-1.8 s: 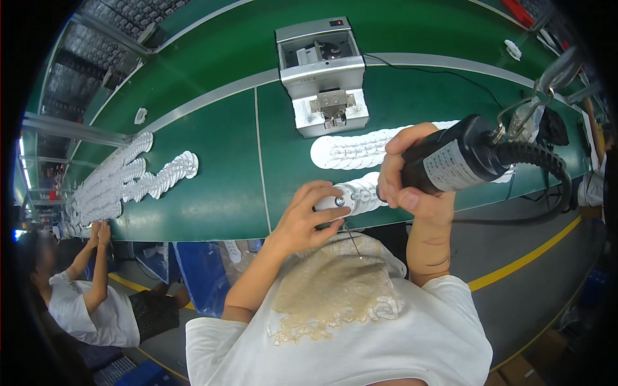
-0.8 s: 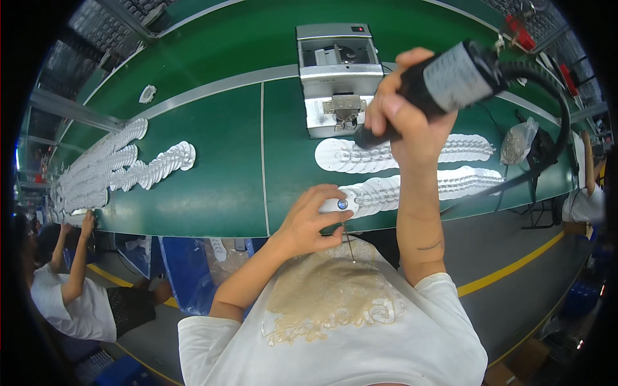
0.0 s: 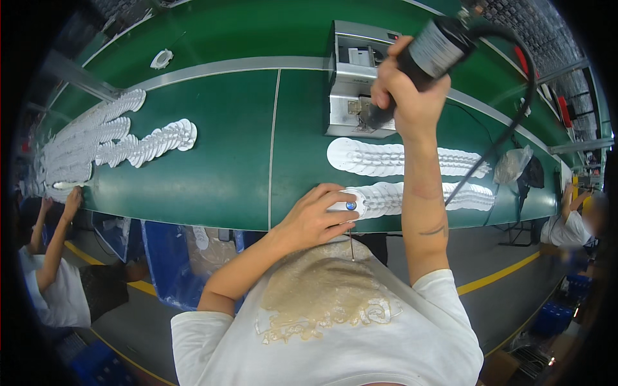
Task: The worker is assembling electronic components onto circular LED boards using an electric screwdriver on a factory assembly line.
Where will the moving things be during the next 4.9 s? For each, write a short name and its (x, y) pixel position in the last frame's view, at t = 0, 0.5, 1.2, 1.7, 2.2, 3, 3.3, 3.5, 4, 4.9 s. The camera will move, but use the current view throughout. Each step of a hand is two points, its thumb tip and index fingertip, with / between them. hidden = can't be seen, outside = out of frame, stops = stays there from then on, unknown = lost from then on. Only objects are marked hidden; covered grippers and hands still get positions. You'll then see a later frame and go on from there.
black electric screwdriver: (425, 64) (439, 189) (421, 184) (454, 106) (421, 61) (430, 203) (423, 226) (424, 220) (453, 208) (472, 230)
white round housing with wire: (346, 204) (341, 204) (342, 204) (342, 205) (342, 205) (342, 205) (342, 205) (341, 206) (336, 206) (285, 50)
right hand: (384, 71)/(389, 49) (405, 193)/(422, 155) (381, 185)/(401, 159) (442, 92)/(453, 62) (392, 58)/(397, 41) (390, 208)/(410, 179) (378, 224)/(396, 200) (376, 222)/(392, 198) (433, 223)/(446, 173) (438, 237)/(451, 208)

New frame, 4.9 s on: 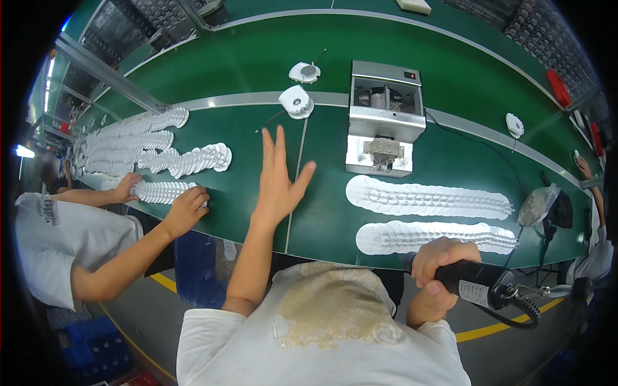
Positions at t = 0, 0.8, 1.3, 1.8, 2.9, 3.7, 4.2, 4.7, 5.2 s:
black electric screwdriver: (465, 280) (468, 272) (464, 288) (455, 283) (476, 275) (471, 246) (443, 117) (432, 122) (440, 230)
white round housing with wire: (305, 72) (317, 78) (290, 153) (286, 203) (368, 240) stops
left hand: (309, 162)/(284, 129) (331, 63)/(326, 72) (301, 167)/(295, 141) (296, 208)/(277, 180) (363, 258)/(374, 251) stops
right hand: (428, 283)/(447, 255) (429, 279)/(448, 254) (424, 295)/(442, 267) (411, 294)/(423, 262) (437, 280)/(455, 247) (436, 252)/(460, 210) (409, 107)/(420, 87) (391, 125)/(398, 104) (405, 230)/(425, 197)

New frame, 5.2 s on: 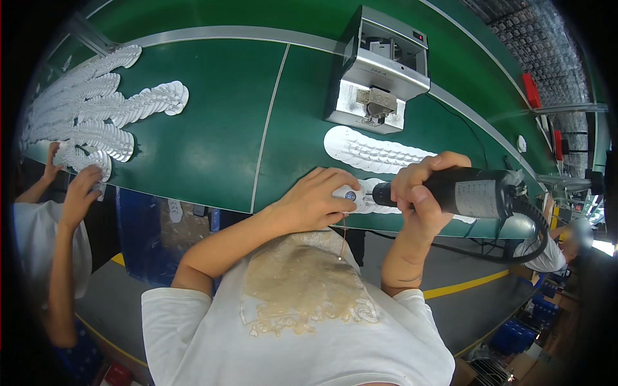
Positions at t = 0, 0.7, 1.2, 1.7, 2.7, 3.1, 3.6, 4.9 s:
black electric screwdriver: (452, 193) (433, 197) (467, 95) (449, 78) (450, 80) (448, 198) (423, 224) (484, 253)
white round housing with wire: (349, 195) (347, 194) (342, 199) (343, 194) (344, 196) (341, 192) (340, 197) (248, 157)
left hand: (341, 215)/(350, 210) (343, 216)/(354, 209) (343, 215)/(351, 210) (344, 213)/(350, 210) (343, 215)/(351, 210) (342, 216)/(351, 211) (343, 216)/(352, 210) (239, 189)/(223, 200)
right hand: (415, 189)/(437, 158) (384, 192)/(403, 170) (444, 83)/(457, 61) (427, 69)/(437, 49) (422, 75)/(433, 57) (425, 199)/(444, 168) (394, 218)/(418, 196) (439, 248)/(459, 221)

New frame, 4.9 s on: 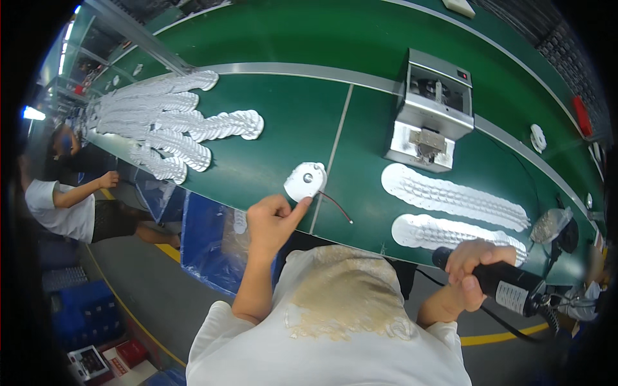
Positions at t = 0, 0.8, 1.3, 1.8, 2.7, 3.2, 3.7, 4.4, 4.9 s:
black electric screwdriver: (492, 280) (486, 175) (486, 153) stops
white round housing with wire: (306, 180) (382, 42) stops
row of overlapping white discs: (218, 126) (218, 126) (218, 126) (226, 125) (230, 121) (224, 120) (215, 120) (226, 117) (221, 112)
left hand: (301, 210)/(285, 217) (354, 196)/(352, 175) (273, 144)/(245, 136) (233, 111)/(204, 126) (223, 103)/(196, 121) (230, 103)/(206, 115) (332, 147)/(297, 124) (272, 140)/(266, 132) (323, 100)/(320, 98)
right hand: (466, 280)/(489, 255) (438, 186)/(468, 158) (435, 212)/(485, 187) (372, 245)/(403, 197) (364, 252)/(388, 204) (343, 252)/(360, 204) (342, 252)/(353, 211) (321, 236)/(320, 228) (312, 224)/(315, 222)

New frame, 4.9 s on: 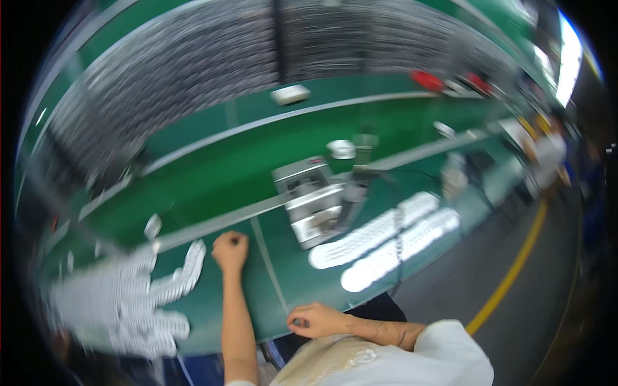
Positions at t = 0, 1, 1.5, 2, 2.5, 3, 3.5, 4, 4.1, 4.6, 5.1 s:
black electric screwdriver: (352, 201) (352, 201) (352, 201) (352, 201) (352, 201) (419, 220) (433, 225) (435, 231) (436, 231) (415, 215) (351, 180)
white round housing with wire: (153, 227) (153, 227) (153, 227) (183, 201) (276, 292) (339, 287) (354, 280) (351, 283) (352, 284) (350, 283) (342, 278)
left hand: (242, 238)/(239, 238) (243, 221)/(239, 228) (192, 206)/(181, 196) (190, 201)/(180, 194) (277, 299)/(266, 266) (340, 299)/(339, 288) (354, 295)/(357, 286) (350, 298)/(355, 289) (351, 298)/(357, 289) (350, 298)/(356, 289) (344, 293)/(350, 284)
right hand: (293, 325)/(294, 323) (298, 320)/(301, 318) (307, 322)/(306, 320) (312, 319)/(312, 315) (344, 197)/(384, 170) (406, 225)/(394, 190) (429, 238)/(406, 196) (438, 245)/(408, 201) (440, 244)/(408, 201) (404, 219)/(387, 193) (332, 171)/(330, 164)

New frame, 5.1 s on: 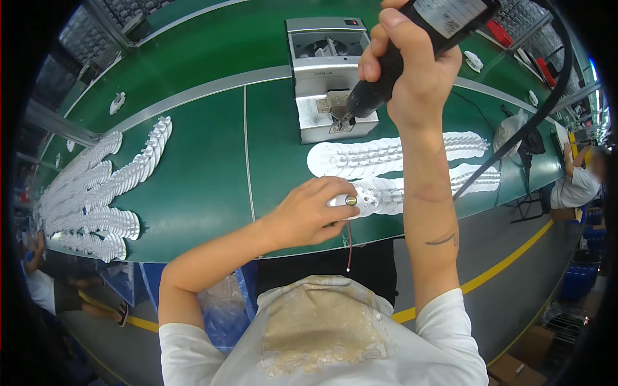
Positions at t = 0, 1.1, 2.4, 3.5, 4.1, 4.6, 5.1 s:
black electric screwdriver: (420, 41) (444, 145) (405, 38) (440, 183) (434, 190) (497, 218) (497, 234)
white round housing with wire: (346, 201) (348, 199) (350, 199) (351, 200) (350, 200) (240, 180) (270, 30)
left hand: (340, 221)/(353, 212) (348, 222)/(352, 213) (350, 224)/(357, 213) (350, 224)/(358, 214) (348, 224)/(354, 211) (258, 192)/(235, 178) (237, 121)/(234, 92)
right hand: (391, 9)/(388, 6) (425, 148)/(414, 106) (383, 17)/(378, 1) (412, 187)/(418, 145) (394, 206)/(401, 160) (478, 235)/(489, 180) (469, 258)/(483, 210)

